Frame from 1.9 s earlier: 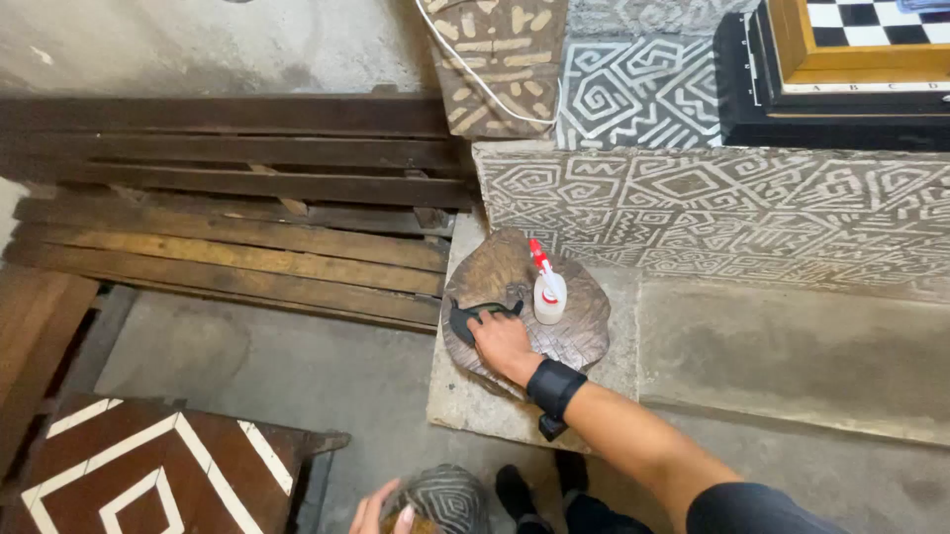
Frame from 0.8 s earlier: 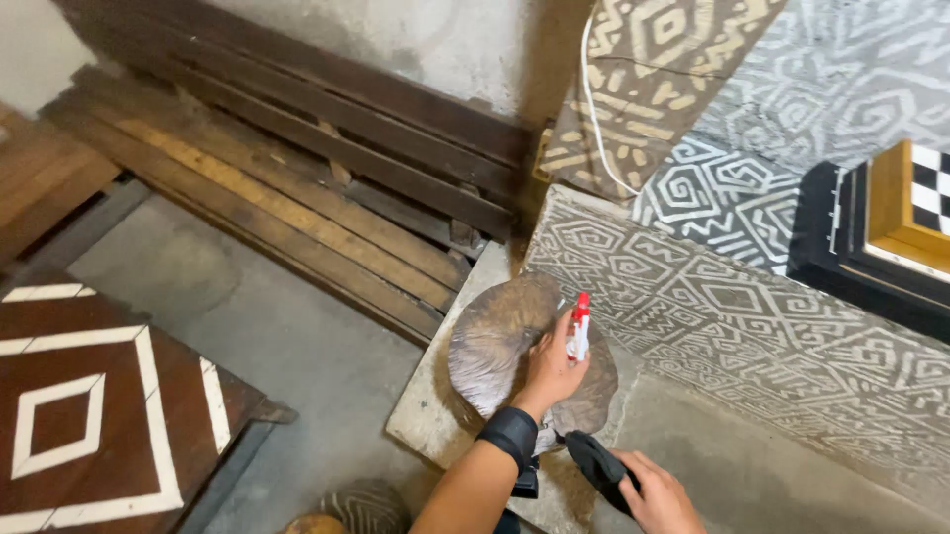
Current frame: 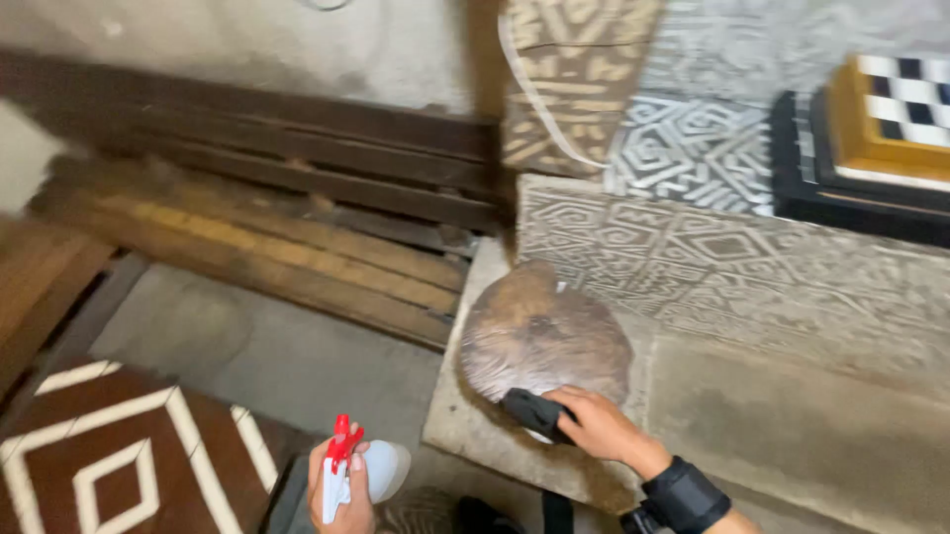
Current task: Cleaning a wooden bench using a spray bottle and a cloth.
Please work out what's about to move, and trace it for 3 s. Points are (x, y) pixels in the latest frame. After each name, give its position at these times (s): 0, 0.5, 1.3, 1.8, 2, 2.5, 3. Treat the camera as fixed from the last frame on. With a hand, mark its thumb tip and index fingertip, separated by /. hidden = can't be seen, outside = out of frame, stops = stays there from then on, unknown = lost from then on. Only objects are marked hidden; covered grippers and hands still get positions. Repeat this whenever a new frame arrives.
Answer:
white spray bottle with red nozzle: (356, 466) outside outside outside outside outside (18, 42)
black and green cloth: (536, 414) (461, 361) (329, 250) (388, 209) (343, 144) (300, 99) (337, 158)
left hand: (352, 453)/(347, 429) outside outside outside outside (34, 152)/(28, 131) (198, 184)/(203, 165)
right hand: (559, 417)/(540, 403) (470, 339)/(464, 324) (318, 233)/(326, 217) (387, 200)/(395, 179) (338, 139)/(351, 126) (295, 94)/(317, 80) (333, 152)/(365, 146)

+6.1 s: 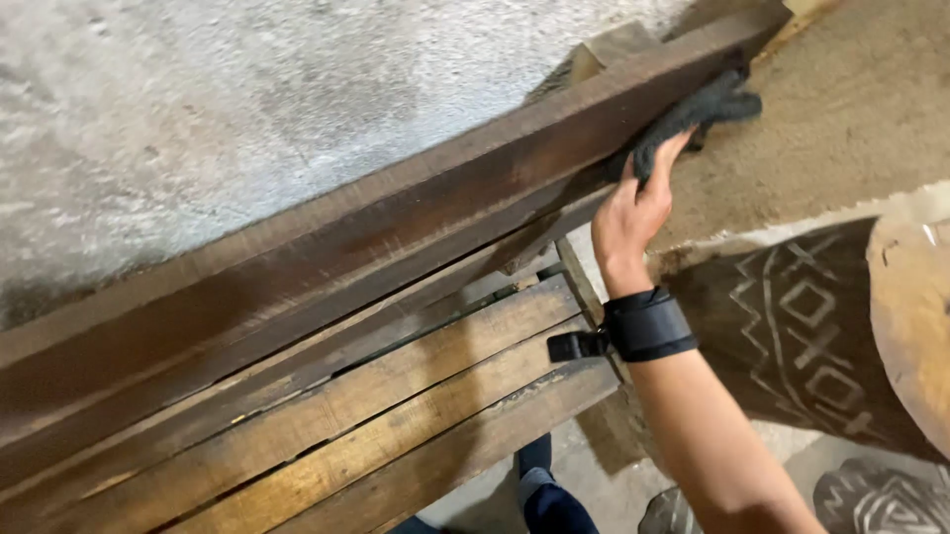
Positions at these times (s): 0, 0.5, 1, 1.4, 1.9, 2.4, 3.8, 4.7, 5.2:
white spray bottle with red nozzle: hidden hidden hidden (520, 387) (570, 389) (455, 495) (560, 385) outside outside
black and green cloth: (695, 119) (498, 237) (633, 168) (615, 260) (610, 328) (631, 172) (644, 286) (576, 232) (363, 359)
right hand: (636, 154)/(681, 116) (477, 280)/(469, 242) (622, 218)/(606, 200) (632, 278)/(641, 245) (641, 316)/(632, 302) (637, 178)/(658, 148) (670, 289)/(687, 263) (546, 249)/(577, 220) (372, 406)/(344, 370)

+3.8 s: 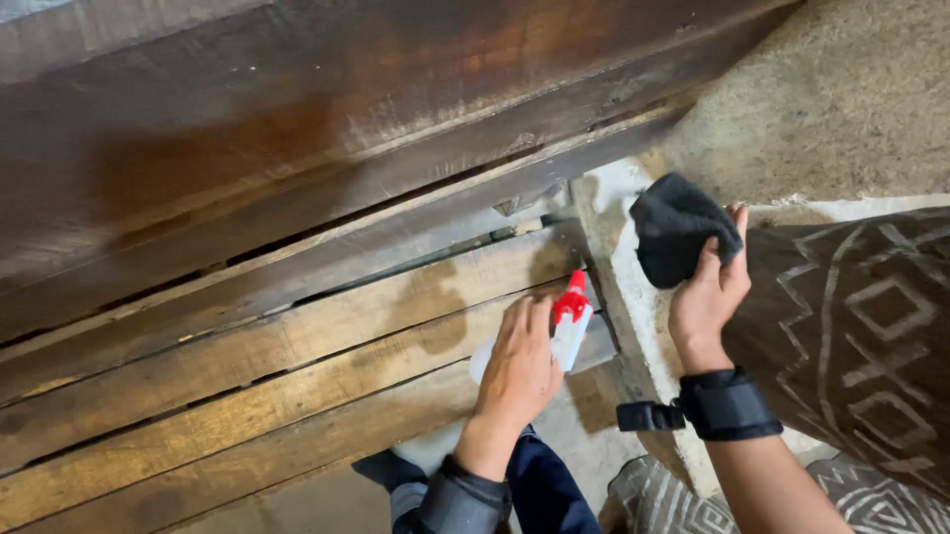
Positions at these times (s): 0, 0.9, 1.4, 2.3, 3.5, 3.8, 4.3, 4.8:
white spray bottle with red nozzle: (561, 334) (324, 513) outside (377, 523) outside outside outside outside
black and green cloth: (680, 230) (608, 151) (335, 279) (624, 189) (702, 38) (377, 114) (277, 200) (606, 140)
left hand: (550, 352)/(543, 304) (336, 505)/(303, 480) outside/(253, 523) (398, 505)/(363, 476) (404, 523)/(366, 503) outside/(325, 524) outside outside
right hand: (713, 236)/(740, 206) (567, 169)/(613, 136) (343, 333)/(311, 289) (634, 214)/(633, 183) (592, 100)/(669, 45) (300, 242)/(276, 182) (307, 276)/(222, 236) (604, 158)/(633, 110)

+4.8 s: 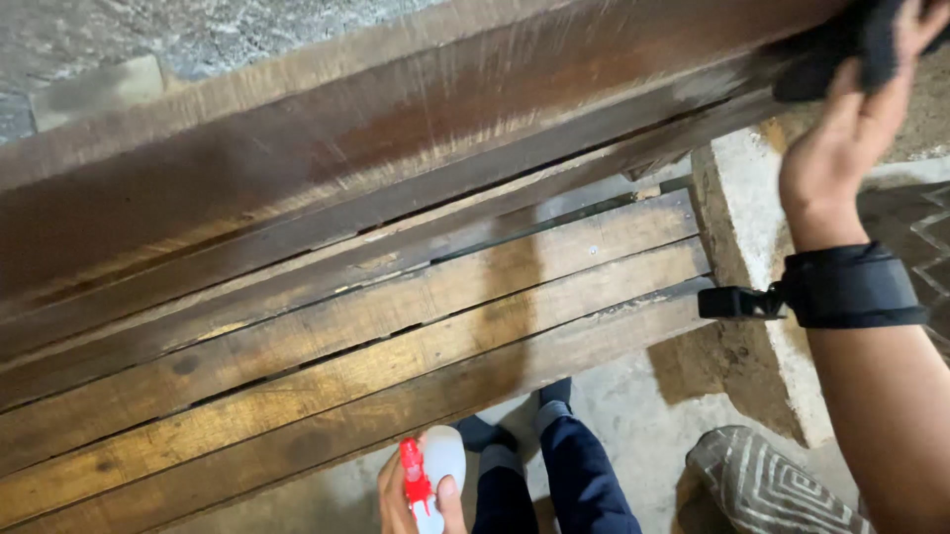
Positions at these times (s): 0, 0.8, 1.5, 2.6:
white spray bottle with red nozzle: (429, 476) (403, 461) (369, 449) (592, 378)
black and green cloth: (853, 47) (575, 143) (459, 272) (702, 291)
left hand: (445, 471)/(405, 445) (419, 471)/(390, 440) (393, 443)/(352, 411) (630, 377)/(588, 326)
right hand: (850, 65)/(894, 13) (515, 201)/(551, 138) (498, 284)/(480, 260) (716, 284)/(712, 264)

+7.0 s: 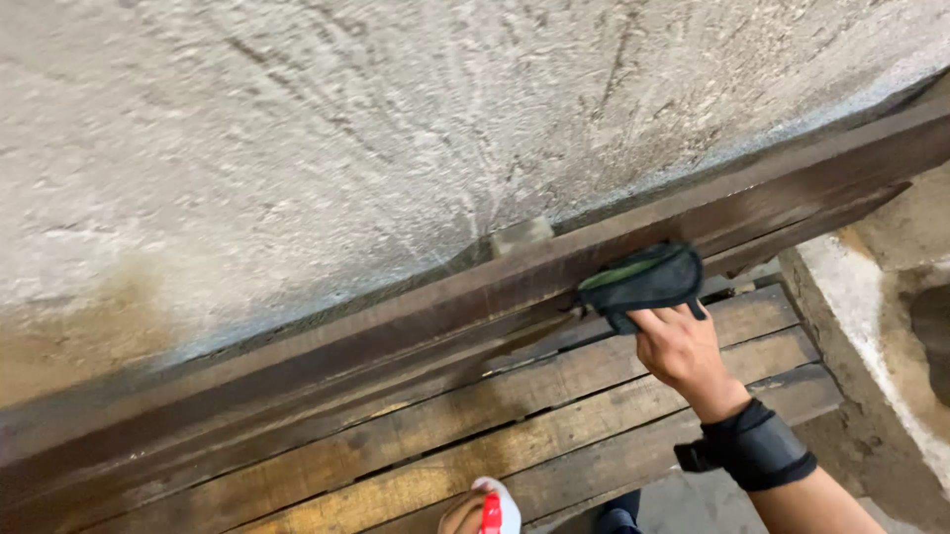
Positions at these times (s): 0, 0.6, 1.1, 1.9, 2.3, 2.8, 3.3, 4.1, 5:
white spray bottle with red nozzle: hidden (649, 443) (601, 477) outside outside outside outside (714, 467) (641, 483)
black and green cloth: (641, 285) (763, 362) (787, 295) (594, 278) (433, 345) (577, 304) (720, 297) (787, 385) (838, 239)
right hand: (647, 327)/(626, 307) (803, 355)/(791, 342) (823, 286)/(806, 263) (545, 312)/(568, 266) (440, 397)/(400, 363) (587, 338)/(555, 329) (731, 318)/(718, 292) (826, 381)/(813, 362) (858, 238)/(857, 216)

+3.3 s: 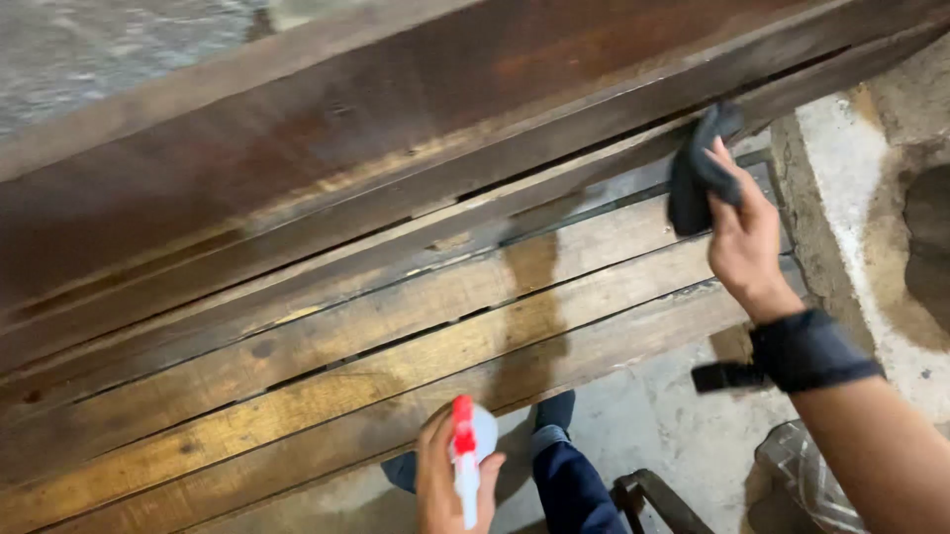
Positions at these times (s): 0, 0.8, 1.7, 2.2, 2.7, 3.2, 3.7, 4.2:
white spray bottle with red nozzle: (469, 446) (657, 367) (569, 381) (516, 430) (370, 495) (373, 490) (494, 449) (537, 445)
black and green cloth: (702, 171) (773, 280) (885, 92) (680, 138) (431, 242) (577, 192) (754, 135) (702, 188)
left hand: (496, 455)/(457, 411) (679, 373)/(662, 341) (590, 385)/(561, 352) (532, 426)/(492, 401) (393, 494)/(361, 464) (391, 484)/(355, 458) (510, 452)/(473, 421) (574, 458)/(515, 419)
right hand: (711, 198)/(701, 163) (819, 277)/(810, 255) (914, 87)/(924, 56) (641, 178)/(670, 133) (434, 295)/(395, 249) (575, 222)/(561, 210) (741, 179)/(735, 155) (724, 183)/(716, 161)

